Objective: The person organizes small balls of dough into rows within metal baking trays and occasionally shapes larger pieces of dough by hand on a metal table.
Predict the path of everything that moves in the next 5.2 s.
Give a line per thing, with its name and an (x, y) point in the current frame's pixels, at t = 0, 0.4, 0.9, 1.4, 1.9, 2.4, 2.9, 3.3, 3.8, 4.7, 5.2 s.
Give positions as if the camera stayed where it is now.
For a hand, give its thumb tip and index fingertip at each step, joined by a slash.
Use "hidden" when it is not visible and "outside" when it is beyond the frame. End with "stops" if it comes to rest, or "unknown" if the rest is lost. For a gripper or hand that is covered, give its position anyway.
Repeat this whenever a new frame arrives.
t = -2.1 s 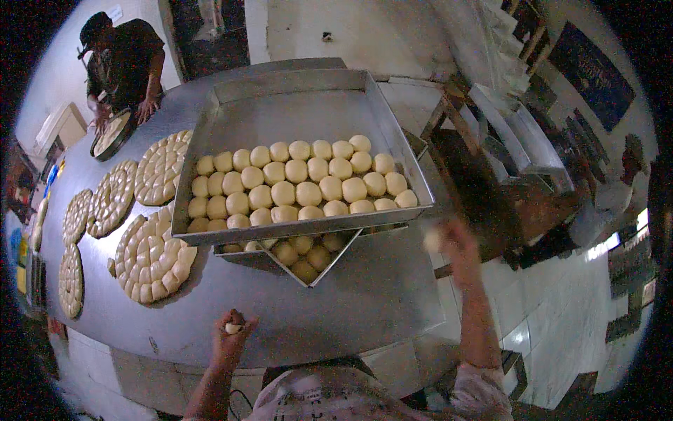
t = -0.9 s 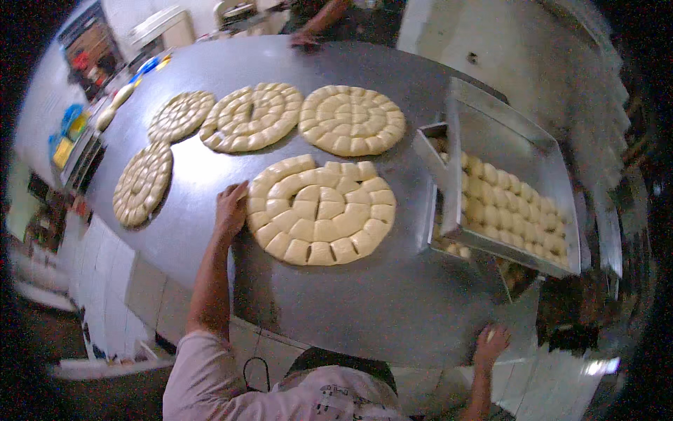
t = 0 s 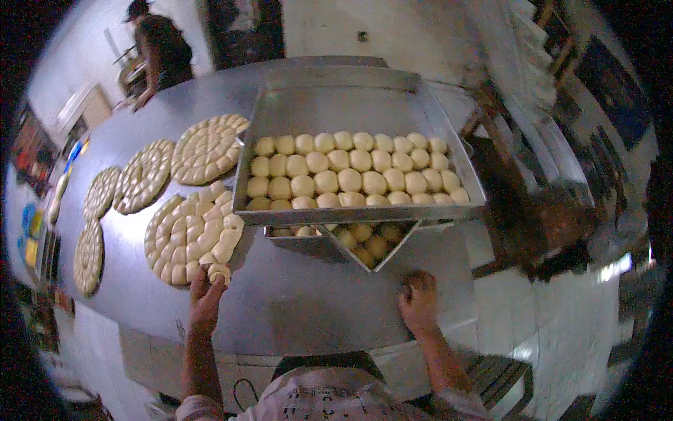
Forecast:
small dough ball: hidden (482, 78) (282, 133) (282, 133) (278, 135) (267, 146) stops
small dough ball: (219, 275) (205, 319) hidden hidden hidden (489, 242) (271, 132) stops
small dough ball: hidden hidden hidden hidden hidden hidden hidden (184, 211) (175, 181) (418, 295) (384, 250)
small dough ball: hidden hidden hidden hidden hidden hidden hidden hidden (172, 185) (257, 292) (285, 303)
left hand: (219, 279)/(207, 260) (221, 306)/(214, 313) (211, 293)/(232, 280) (181, 185)/(186, 182) (278, 123)/(273, 117) (209, 193)/(216, 179) (217, 276)/(213, 265) (173, 192)/(172, 199) (165, 176)/(154, 166) (263, 295)/(267, 292) (291, 320)/(283, 300)
right hand: (401, 291)/(412, 274) (467, 89)/(480, 67) (224, 278)/(212, 256) (352, 284)/(365, 283) (401, 289)/(415, 278) (504, 240)/(502, 226) (284, 86)/(288, 85) (327, 305)/(328, 283) (333, 307)/(339, 284) (418, 276)/(431, 258) (404, 286)/(413, 277)

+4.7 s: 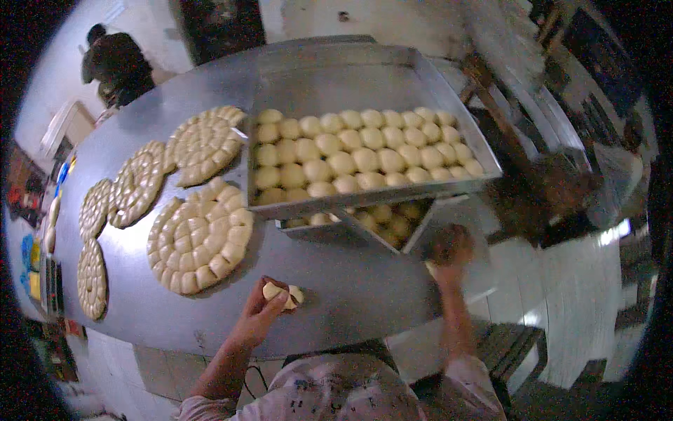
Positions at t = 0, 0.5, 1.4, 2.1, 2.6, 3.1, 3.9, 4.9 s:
small dough ball: (432, 269) (396, 228) (284, 114) stops
small dough ball: (274, 293) (287, 300) (233, 271) (362, 278) (431, 275) (398, 229) (304, 114) (304, 114)
small dough ball: hidden hidden hidden (202, 173) (137, 208) (307, 324) (249, 285) (394, 266)
small dough ball: hidden hidden hidden (189, 178) (110, 207) (278, 313) (222, 298) (304, 290)
left hand: (281, 294)/(283, 290) (314, 316)/(302, 296) (218, 276)/(219, 262) (203, 175)/(195, 174) (133, 209)/(103, 186) (315, 323)/(302, 307) (232, 306)/(221, 295) (324, 296)/(323, 289)
right hand: (431, 250)/(443, 231) (418, 263)/(426, 252) (287, 86)/(289, 88) (420, 260)/(435, 247) (418, 279)/(429, 260) (433, 241)/(440, 232) (277, 171)/(280, 147) (421, 251)/(428, 242)

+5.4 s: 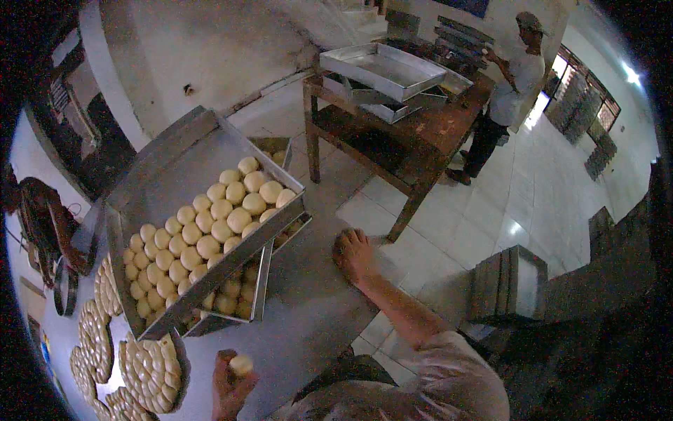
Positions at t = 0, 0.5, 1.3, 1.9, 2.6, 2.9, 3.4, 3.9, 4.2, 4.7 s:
small dough ball: (223, 380) (223, 380) (223, 380) (223, 380) (223, 380) (223, 380) (223, 380) (223, 380) (223, 380) (327, 331)
small dough ball: (276, 279) (212, 219) (158, 218) stops
small dough ball: (241, 365) (195, 404) (338, 304) hidden hidden (369, 255) (171, 203) stops
square-cut dough piece: hidden hidden hidden hidden hidden hidden (99, 320) (137, 284) (123, 306) (204, 383)
small dough lump: hidden hidden hidden hidden hidden hidden hidden hidden (114, 302) (208, 382)
left hand: (255, 376)/(239, 360) (189, 407)/(178, 403) (160, 298)/(166, 291) (167, 202)/(164, 192) (163, 272)/(150, 255) (178, 330)/(165, 318) (155, 352)/(144, 344) (139, 293)/(130, 287) (129, 318)/(123, 310) (210, 391)/(202, 382)
right hand: (335, 253)/(338, 244) (210, 204)/(204, 180) (316, 313)/(311, 289) (354, 266)/(353, 257) (348, 258)/(350, 242) (363, 248)/(356, 238) (164, 152)/(168, 143) (249, 364)/(248, 354) (259, 368)/(261, 358) (313, 336)/(313, 318)

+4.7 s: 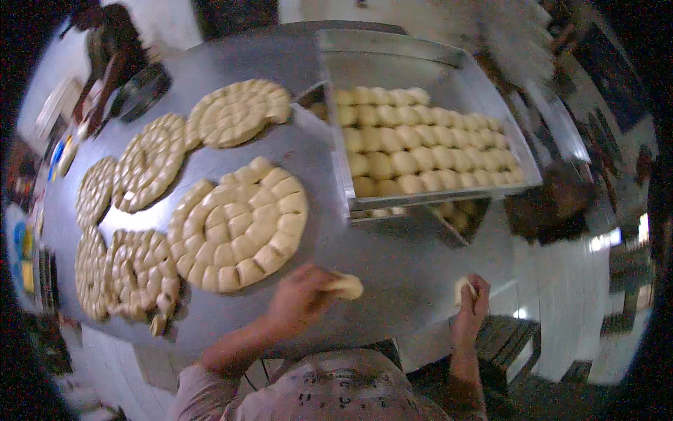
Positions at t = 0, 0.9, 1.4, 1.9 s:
small dough ball: (464, 290) hidden hidden (445, 101)
square-cut dough piece: (348, 286) (420, 267) stops
small dough lump: (330, 284) (351, 299) (351, 275) (357, 289)
small dough lump: hidden hidden (364, 290) (308, 293)
left hand: (335, 297)/(335, 282) (365, 295)/(361, 290) (369, 284)/(355, 277) (331, 290)/(318, 290)
right hand: (460, 289)/(467, 274) (480, 233)/(486, 227) (497, 249)/(502, 239) (489, 68)/(490, 59)

